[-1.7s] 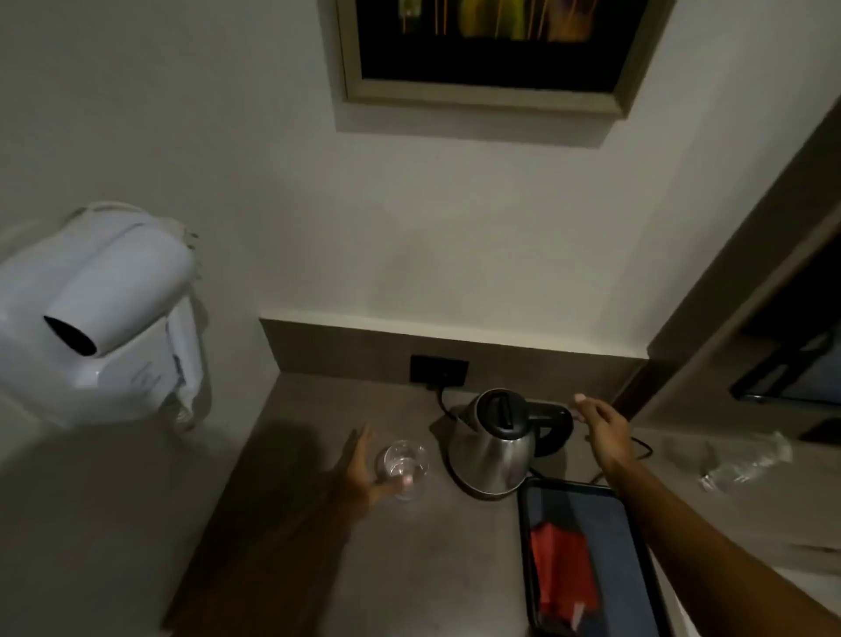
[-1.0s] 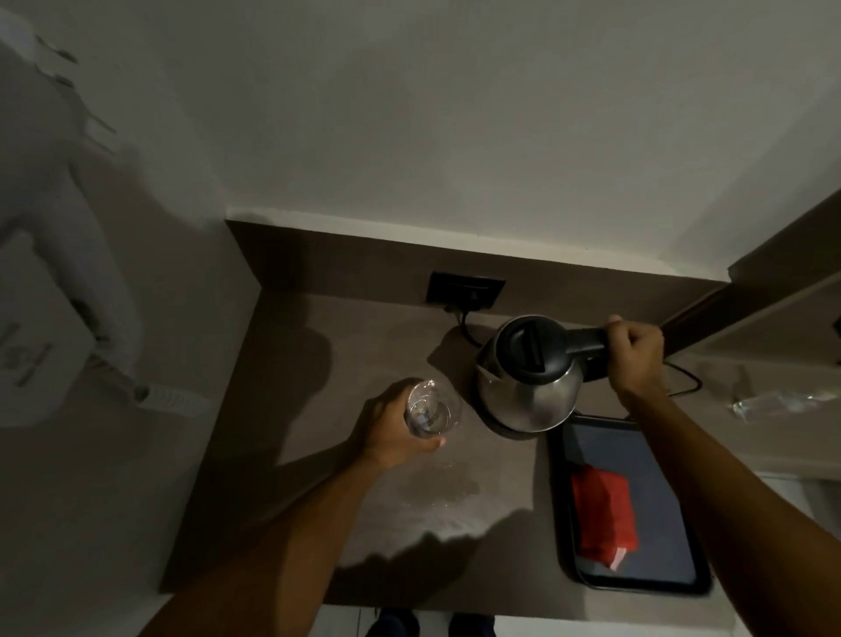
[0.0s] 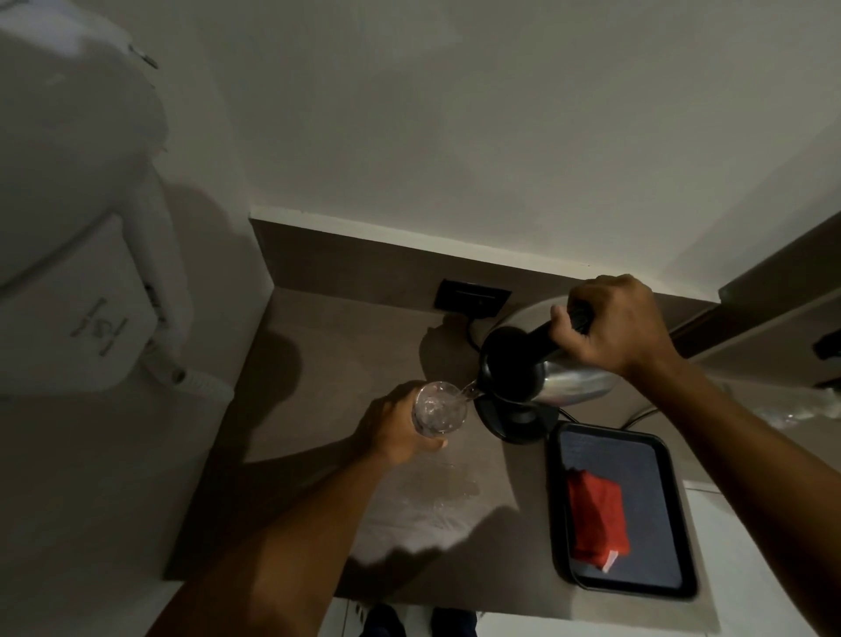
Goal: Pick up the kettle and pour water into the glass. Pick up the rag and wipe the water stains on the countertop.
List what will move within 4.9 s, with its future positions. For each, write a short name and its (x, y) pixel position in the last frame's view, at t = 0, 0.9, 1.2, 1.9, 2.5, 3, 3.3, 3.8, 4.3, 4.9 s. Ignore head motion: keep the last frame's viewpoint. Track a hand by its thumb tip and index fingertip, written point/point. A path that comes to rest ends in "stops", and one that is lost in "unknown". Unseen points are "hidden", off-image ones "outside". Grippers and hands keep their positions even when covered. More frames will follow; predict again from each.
stainless steel electric kettle: (544, 357) (571, 341) (568, 346) (538, 374) (541, 379) stops
red rag: (597, 519) (597, 519) (597, 519) (597, 519) (597, 519) (597, 519) (597, 519) (586, 490) (483, 487) (364, 537)
left hand: (451, 439)/(430, 383) (452, 443)/(430, 382) (451, 441)/(429, 382) (453, 447)/(432, 385) (453, 446)/(433, 382) (453, 444)/(433, 382) (456, 439)/(434, 381) (352, 454)/(334, 406) (337, 457)/(328, 420) (327, 449)/(328, 418)
right hand: (556, 301)/(583, 326) (571, 282)/(610, 303) (564, 289)/(604, 308) (562, 312)/(578, 339) (623, 341)/(612, 368) (630, 351)/(607, 361) (585, 457)/(616, 438) (578, 519)/(602, 484) (473, 486)/(491, 479) (366, 551)/(362, 515)

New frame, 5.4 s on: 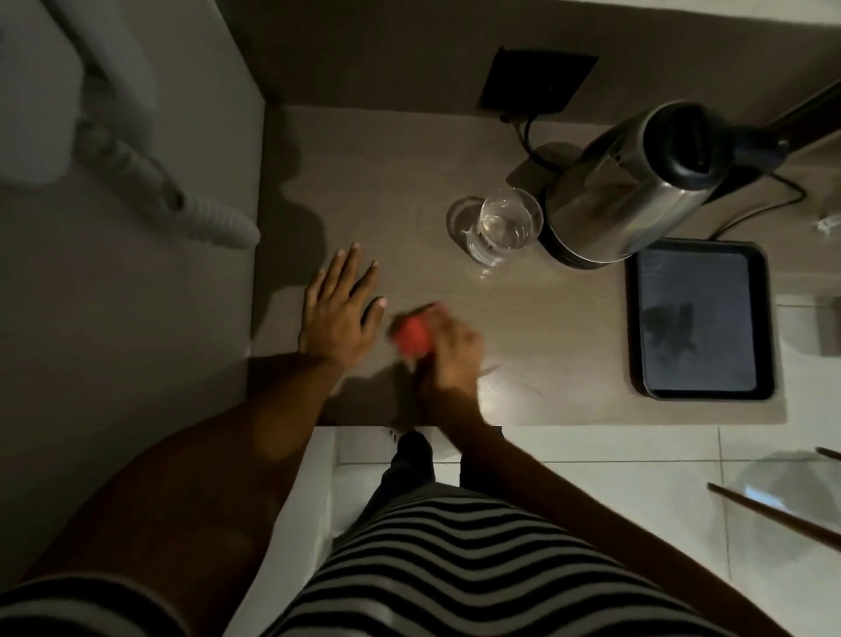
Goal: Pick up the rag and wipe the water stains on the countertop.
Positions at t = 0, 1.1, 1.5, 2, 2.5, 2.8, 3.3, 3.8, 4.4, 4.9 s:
red rag: (414, 335) (549, 282) (466, 349) (519, 270) (429, 405) (570, 307) (498, 325) (390, 405) (405, 408) (436, 318)
right hand: (422, 348)/(435, 314) (552, 314)/(577, 283) (482, 361)/(467, 331) (519, 294)/(533, 254) (441, 414)/(421, 392) (572, 338)/(593, 301) (485, 337)/(498, 317) (403, 418)/(387, 388) (401, 417)/(390, 404) (446, 338)/(439, 320)

